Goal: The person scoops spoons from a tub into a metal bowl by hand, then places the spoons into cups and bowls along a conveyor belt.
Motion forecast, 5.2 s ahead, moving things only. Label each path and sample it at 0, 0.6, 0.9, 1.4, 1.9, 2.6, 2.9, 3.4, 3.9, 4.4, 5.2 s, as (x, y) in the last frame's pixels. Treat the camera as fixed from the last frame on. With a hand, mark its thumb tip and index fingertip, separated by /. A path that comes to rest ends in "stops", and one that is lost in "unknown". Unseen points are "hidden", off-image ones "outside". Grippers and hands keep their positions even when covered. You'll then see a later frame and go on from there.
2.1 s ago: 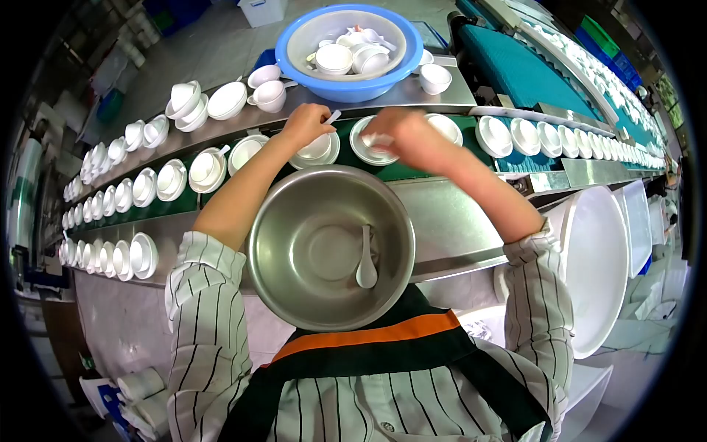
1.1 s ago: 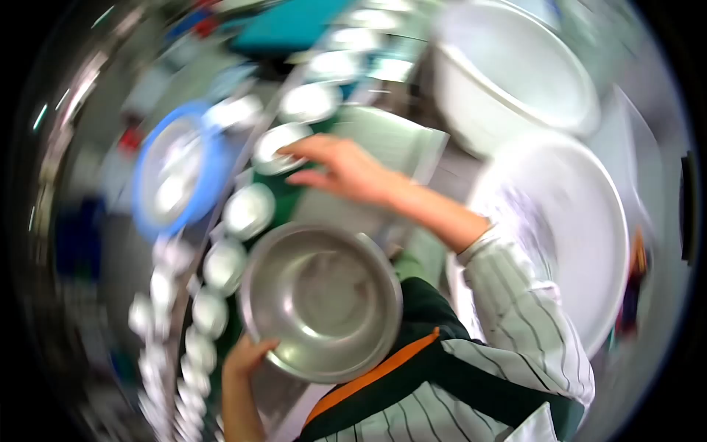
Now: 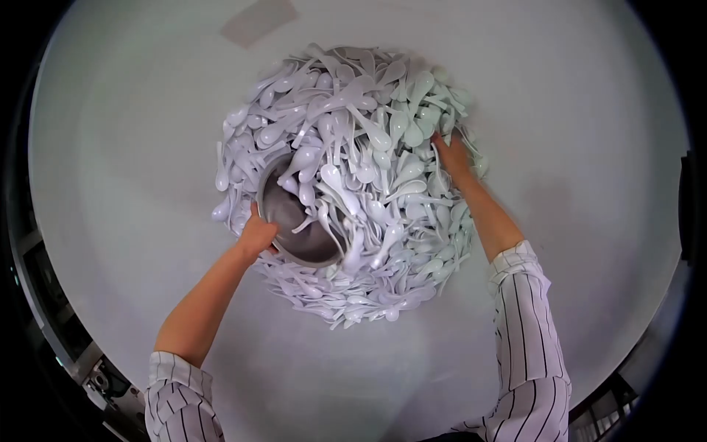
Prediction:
round metal bowl: (307, 210) (294, 275) (163, 403) hidden hidden hidden hidden hidden hidden hidden hidden
left hand: (276, 224)/(266, 204) (296, 297)/(298, 278) (235, 367)/(227, 342) unknown
right hand: (430, 133)/(440, 133) (323, 276)/(323, 260) outside unknown

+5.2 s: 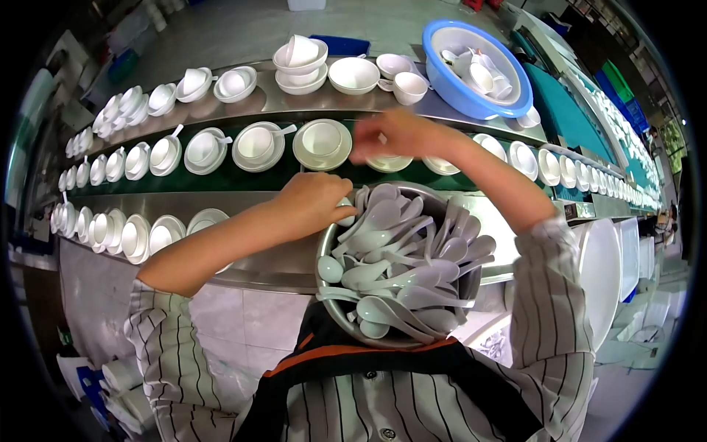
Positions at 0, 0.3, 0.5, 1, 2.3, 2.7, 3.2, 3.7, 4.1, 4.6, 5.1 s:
white soup spoon: hidden (404, 147) (361, 108) (326, 144) hidden hidden hidden hidden hidden hidden hidden
white soup spoon: (347, 210) (324, 217) (288, 159) (258, 106) hidden hidden hidden hidden hidden hidden hidden
white soup spoon: hidden hidden hidden hidden (381, 234) (323, 122) (277, 125) (277, 125) (277, 125) hidden hidden
white soup spoon: hidden hidden hidden hidden hidden (419, 196) (353, 121) (353, 121) hidden hidden hidden
white soup spoon: hidden hidden hidden hidden hidden hidden (383, 219) (366, 228) (326, 114) (322, 125) (322, 125)
white soup spoon: hidden hidden hidden hidden hidden hidden hidden (377, 203) (410, 105) (389, 130) hidden
white soup spoon: hidden hidden hidden hidden hidden hidden hidden hidden hidden (403, 221) (447, 108)
left hand: (350, 210)/(337, 197) (315, 223)/(310, 216) (282, 174)/(290, 177) (240, 110)/(242, 107) (365, 248)/(360, 232) (329, 93)/(305, 90) (296, 128)/(285, 116) (350, 218)/(348, 216) (308, 111)/(305, 110) (383, 220)/(379, 213) (386, 103)/(380, 102)
right hand: (360, 160)/(361, 150) (412, 123)/(405, 122) (365, 106)/(355, 103) (378, 241)/(373, 227) (417, 244)/(393, 228) (422, 201)/(414, 198) (358, 127)/(366, 119) (391, 191)/(387, 183) (436, 102)/(429, 96) (431, 214)/(426, 211) (455, 99)/(455, 101)

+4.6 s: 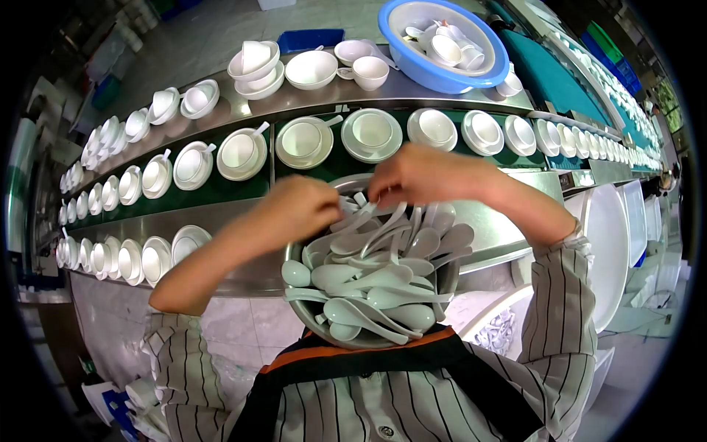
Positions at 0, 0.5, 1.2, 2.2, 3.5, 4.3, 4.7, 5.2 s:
white soup spoon: hidden (319, 105) (292, 112) (292, 112) hidden hidden hidden hidden
white soup spoon: (359, 214) (396, 86) (375, 114) (375, 114) hidden hidden hidden hidden
white soup spoon: hidden (426, 199) (424, 187) (428, 129) hidden hidden hidden hidden
white soup spoon: hidden hidden hidden hidden (405, 150) (419, 135) (428, 125) (428, 125)
white soup spoon: hidden hidden hidden hidden (464, 198) (450, 133) (450, 133) hidden
white soup spoon: hidden hidden hidden hidden hidden hidden (461, 218) (434, 144)
white soup spoon: hidden hidden hidden hidden hidden hidden (492, 211) (434, 123)
left hand: (336, 216)/(333, 209) (326, 93)/(322, 94) (361, 220)/(357, 208) (383, 154)/(376, 141) (375, 146)/(374, 149) (418, 134)/(405, 127) (449, 206)/(445, 200) (387, 123)/(390, 123)
right hand: (387, 205)/(381, 201) (406, 75)/(408, 77) (436, 173)/(436, 178) (427, 160)/(426, 160) (477, 205)/(482, 198) (440, 108)/(433, 96) (506, 187)/(508, 186) (433, 125)/(435, 115)

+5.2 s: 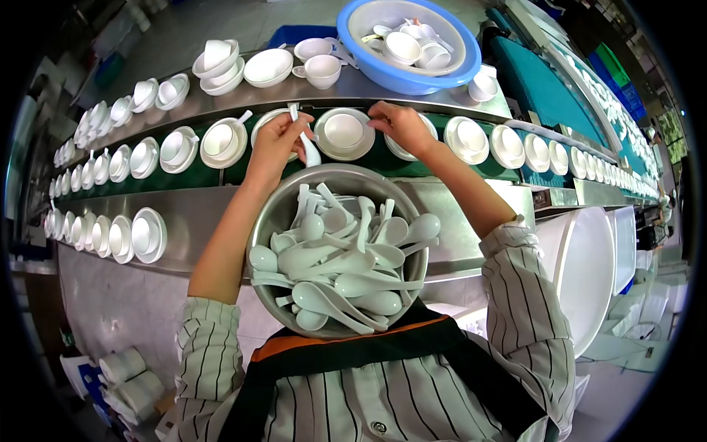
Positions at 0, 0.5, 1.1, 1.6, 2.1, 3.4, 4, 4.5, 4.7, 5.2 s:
white soup spoon: (305, 139) (359, 99) (337, 122) (337, 122) (337, 122) hidden hidden hidden hidden hidden
white soup spoon: (372, 123) (343, 128) hidden hidden hidden hidden hidden hidden hidden hidden
white soup spoon: hidden (432, 171) (413, 129) (413, 129) (413, 129) hidden hidden hidden hidden hidden
white soup spoon: hidden hidden (431, 208) (459, 111) (421, 137) hidden hidden hidden hidden hidden
white soup spoon: hidden hidden hidden hidden hidden hidden (403, 142) (416, 125) (411, 127) hidden
white soup spoon: hidden hidden hidden (471, 229) (471, 229) (471, 229) (455, 119) hidden hidden hidden
white soup spoon: hidden hidden hidden hidden hidden hidden hidden (471, 99) (462, 124) hidden
white soup spoon: hidden hidden hidden hidden hidden hidden hidden hidden (457, 217) (463, 122)
left hand: (304, 121)/(313, 121) (353, 85)/(346, 94) (352, 118)/(345, 91) (376, 192)/(366, 187) (384, 254)/(383, 240) (405, 134)/(397, 116) (434, 117)/(433, 114) (465, 140)/(458, 118) (465, 211)/(466, 205) (450, 123)/(445, 105)
right hand: (371, 125)/(375, 115) (461, 151)/(457, 144) (446, 149)/(448, 135) (464, 114)/(458, 111) (403, 116)/(398, 108) (493, 204)/(486, 192) (470, 120)/(468, 116) (495, 108)/(492, 101) (465, 126)/(463, 119) (487, 137)/(475, 125)

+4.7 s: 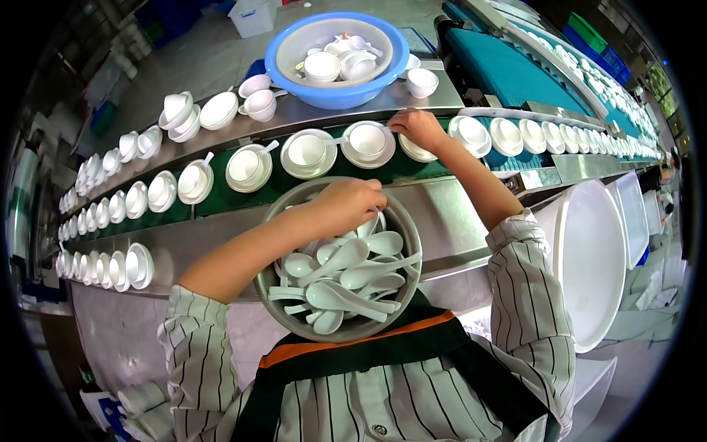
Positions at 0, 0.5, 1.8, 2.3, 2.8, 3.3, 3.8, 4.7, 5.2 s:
white soup spoon: (368, 222) (348, 127) hidden hidden hidden hidden hidden hidden hidden
white soup spoon: hidden hidden (297, 125) (307, 133) (238, 156) (238, 156) hidden hidden hidden
white soup spoon: hidden hidden (342, 183) (345, 125) (336, 149) hidden hidden hidden hidden
white soup spoon: hidden hidden hidden hidden (294, 226) (340, 109) (318, 134) (318, 134) hidden
white soup spoon: hidden hidden hidden hidden (331, 201) (412, 109) (387, 136) hidden hidden
white soup spoon: hidden hidden hidden hidden hidden hidden hidden (325, 197) (328, 162)
left hand: (375, 216)/(378, 209) (331, 132)/(325, 117) (315, 106)/(305, 101) (321, 142)/(310, 134) (306, 215)/(302, 213) (347, 111)/(340, 110) (318, 203)/(310, 196) (316, 192)/(313, 186) (310, 146)/(309, 145)
right hand: (391, 128)/(389, 121) (380, 135)/(368, 126) (354, 162)/(342, 158) (346, 128)/(348, 126) (344, 213)/(329, 180) (430, 105)/(429, 101) (414, 260)/(407, 236) (360, 159)/(355, 139) (372, 98)/(371, 98)

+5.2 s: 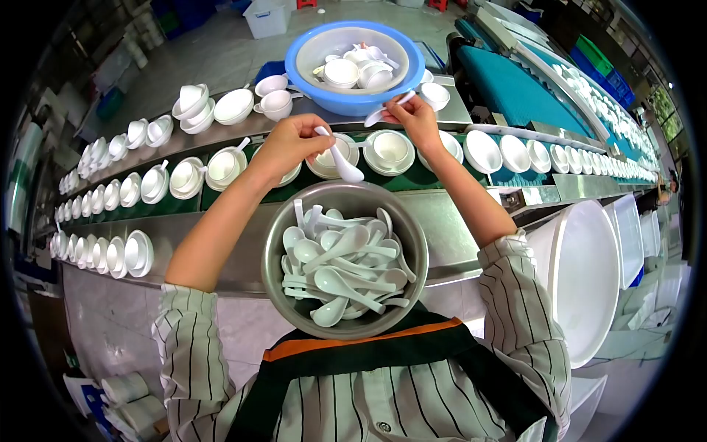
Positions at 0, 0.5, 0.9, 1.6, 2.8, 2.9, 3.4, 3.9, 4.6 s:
small white cup: (434, 96) (434, 96) (434, 96) (434, 96) (433, 102) (412, 115) (195, 162) stops
small white cup: (276, 105) (276, 105) (276, 105) (276, 105) (276, 105) (276, 105) (276, 105) (274, 107) (231, 160)
white soup spoon: (341, 161) (348, 136) (354, 138) hidden hidden hidden hidden hidden hidden
white soup spoon: hidden hidden hidden (334, 218) (314, 209) (284, 194) (239, 134) hidden hidden
left hand: (333, 141)/(332, 140) (356, 118)/(343, 125) (323, 223)/(313, 213) (331, 226)/(323, 218) (311, 215)/(310, 206) (280, 210)/(286, 197) (229, 134)/(225, 130) (220, 124)/(221, 124) (262, 176)/(262, 159)
right hand: (387, 105)/(385, 106) (345, 143)/(340, 132) (387, 118)/(388, 115) (393, 133)/(387, 137) (436, 105)/(434, 105) (422, 115)/(418, 115) (272, 149)/(275, 134) (279, 117)/(279, 111) (346, 211)/(342, 191)

